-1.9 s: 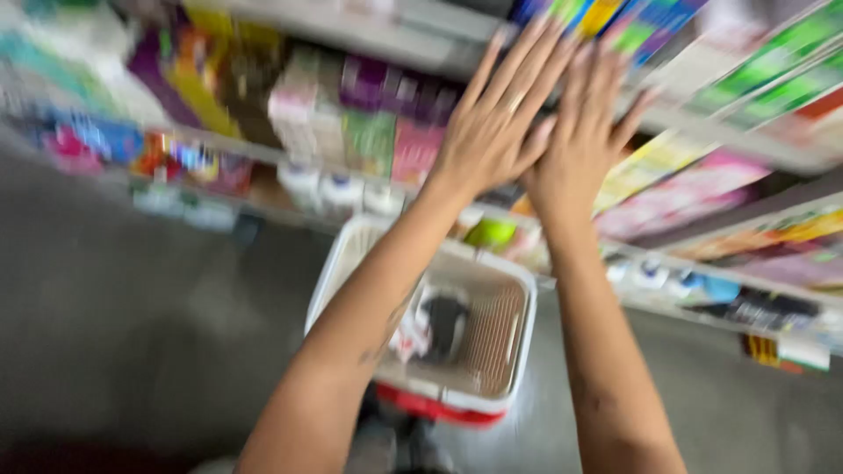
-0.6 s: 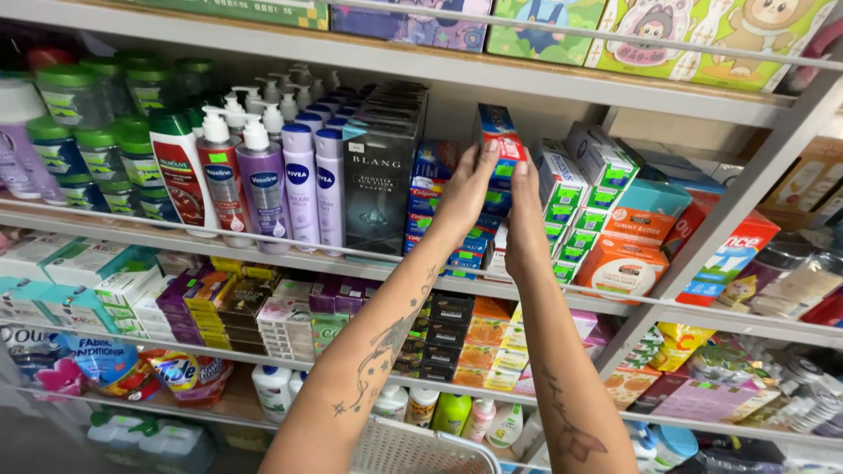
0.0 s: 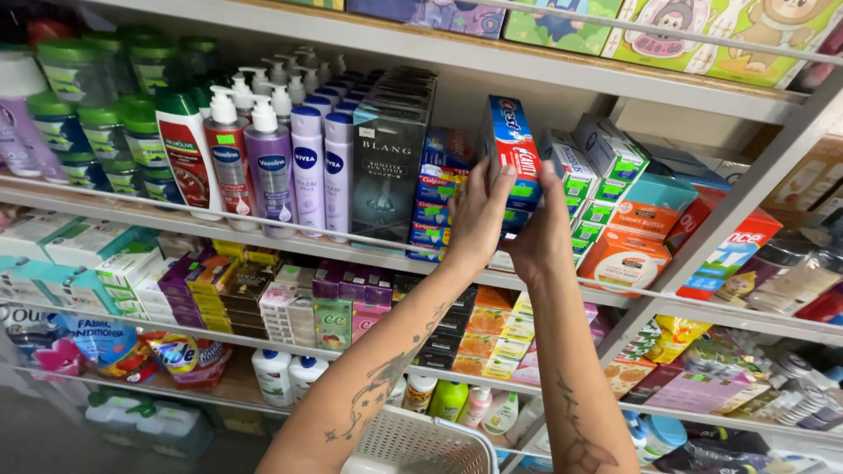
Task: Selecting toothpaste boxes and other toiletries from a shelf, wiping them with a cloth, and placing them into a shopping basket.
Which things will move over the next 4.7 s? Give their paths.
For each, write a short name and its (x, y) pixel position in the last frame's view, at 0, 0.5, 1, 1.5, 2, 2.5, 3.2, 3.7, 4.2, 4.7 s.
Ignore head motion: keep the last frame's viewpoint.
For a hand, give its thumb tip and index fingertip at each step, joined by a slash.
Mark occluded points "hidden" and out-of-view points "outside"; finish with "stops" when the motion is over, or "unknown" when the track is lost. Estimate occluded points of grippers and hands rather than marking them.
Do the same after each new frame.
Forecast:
stack of blue Crest toothpaste boxes: (511, 161) (514, 178) (494, 375) outside outside outside outside stops
left hand: (512, 174)/(489, 157) (504, 228)/(491, 186) (481, 453)/(423, 367) outside outside outside outside outside outside outside
right hand: (557, 171)/(519, 163) (530, 222)/(524, 190) (546, 437)/(519, 417) outside outside outside outside outside outside outside

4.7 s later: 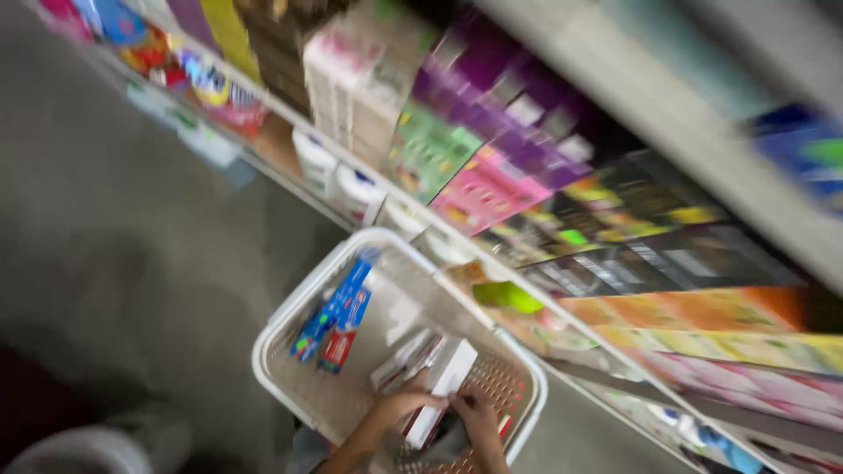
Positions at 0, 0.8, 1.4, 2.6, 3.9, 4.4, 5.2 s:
grey cloth: (445, 441) outside outside outside outside outside outside
white and red Counterpain box: (440, 392) (439, 414) (497, 411) (497, 444) (508, 336) (464, 367) (474, 420)
left hand: (446, 402)/(441, 372) (446, 346)/(479, 335) (489, 362)/(507, 344) (504, 383)/(524, 340) (462, 348)/(488, 338) (457, 318)/(492, 339) (500, 369)/(506, 360)
right hand: (457, 390)/(454, 395) (479, 373)/(527, 318) (596, 397)/(645, 339) (619, 388)/(587, 332) outside/(500, 401) (650, 416)/(613, 370) (553, 372)/(554, 342)

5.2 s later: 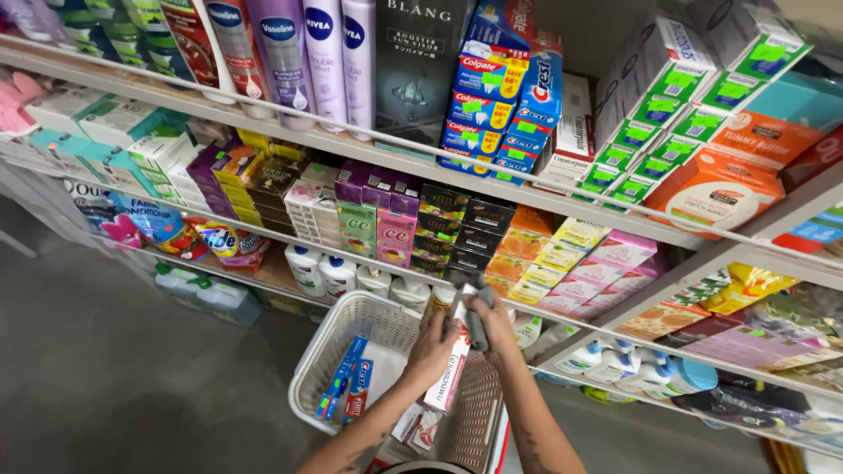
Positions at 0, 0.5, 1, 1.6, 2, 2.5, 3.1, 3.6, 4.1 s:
grey cloth: (476, 311) (509, 294) (458, 304) (453, 307) (504, 387) (563, 315) (565, 248) (576, 235) (576, 229)
white and red Counterpain box: (450, 358) (449, 339) (459, 336) (464, 319) (511, 293) (637, 159) (619, 130) (610, 107) (613, 94)
left hand: (452, 319)/(459, 319) (451, 324)/(463, 329) (436, 309)/(459, 316) (442, 311)/(457, 312) (496, 295)/(479, 251) (599, 267)/(584, 182) (579, 185)/(568, 156) (563, 170)/(567, 147) (568, 158)/(568, 135)
right hand: (470, 299)/(470, 288) (520, 285)/(515, 276) (439, 323)/(454, 289) (456, 323)/(457, 294) (509, 373)/(527, 320) (607, 250)/(606, 221) (591, 204)/(614, 184) (605, 183)/(607, 183) (606, 170)/(611, 174)

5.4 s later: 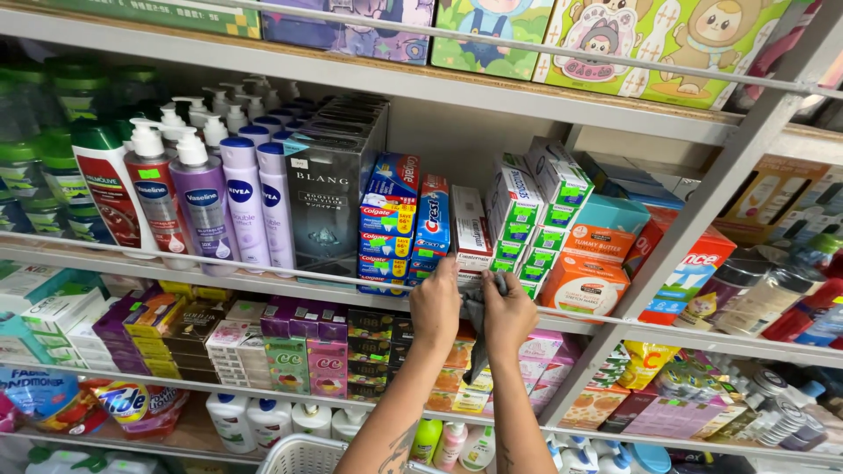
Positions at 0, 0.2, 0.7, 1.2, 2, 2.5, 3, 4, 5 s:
grey cloth: (477, 320) (476, 320) (468, 326) (469, 323) (471, 312) (459, 288) (460, 291) outside outside
left hand: (457, 265)/(455, 265) (458, 269)/(455, 263) (448, 308)/(446, 287) (454, 306)/(451, 286) (460, 292)/(450, 261) (452, 289)/(450, 253) (453, 292)/(449, 259) outside outside
right hand: (487, 272)/(495, 277) (488, 272)/(496, 282) (474, 319)/(478, 295) (474, 317)/(475, 290) (474, 302)/(482, 268) (464, 292)/(469, 243) (467, 296)/(470, 245) outside outside

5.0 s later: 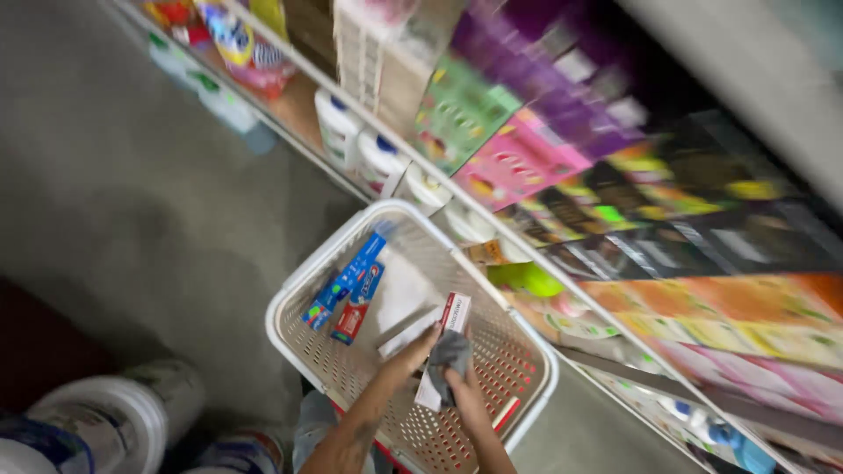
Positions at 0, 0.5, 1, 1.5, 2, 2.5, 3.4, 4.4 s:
grey cloth: (449, 362) (507, 378) (506, 441) (550, 453) (612, 451) outside (607, 397) outside
white and red Counterpain box: (444, 349) (449, 402) (463, 365) (497, 459) (578, 459) (613, 432) outside (607, 406)
left hand: (437, 323)/(451, 326) (461, 372)/(467, 338) (447, 327)/(475, 320) (534, 428)/(559, 365) (585, 424)/(599, 391) (610, 428)/(604, 379) (573, 419)/(580, 409) (570, 400)/(601, 407)
right hand: (449, 367)/(451, 349) (524, 357)/(566, 311) (548, 424)/(557, 391) (500, 457)/(562, 421) outside/(623, 429) outside (635, 410)/(611, 380) outside/(628, 451)

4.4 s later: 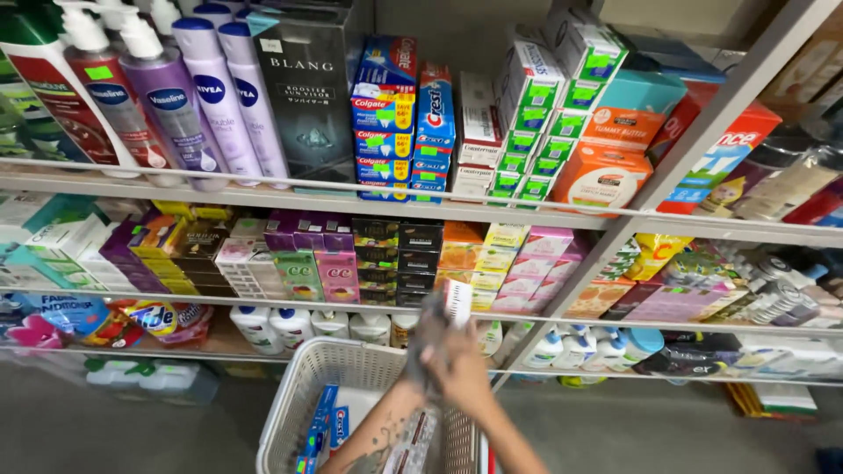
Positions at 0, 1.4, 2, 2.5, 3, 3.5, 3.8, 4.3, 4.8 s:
grey cloth: (428, 345) (474, 323) (493, 319) (543, 344) (495, 356) (506, 236) (512, 208) (500, 212) (491, 208)
white and red Counterpain box: (452, 323) (453, 365) (463, 336) (478, 366) (470, 242) (493, 120) (493, 114) (493, 97) (494, 89)
left hand: (431, 330)/(455, 328) (453, 333)/(458, 317) (454, 308)/(478, 318) (464, 341)/(481, 319) (437, 244)/(455, 208) (470, 135)/(463, 117) (487, 159)/(467, 121) (477, 143)/(477, 119) (477, 136)/(471, 115)
right hand: (435, 340)/(438, 319) (472, 329)/(476, 301) (483, 325)/(491, 300) (550, 319)/(548, 303) (486, 351)/(498, 281) (501, 205)/(520, 172) (515, 178)/(529, 151) (489, 191)/(529, 142) (484, 188)/(516, 135)

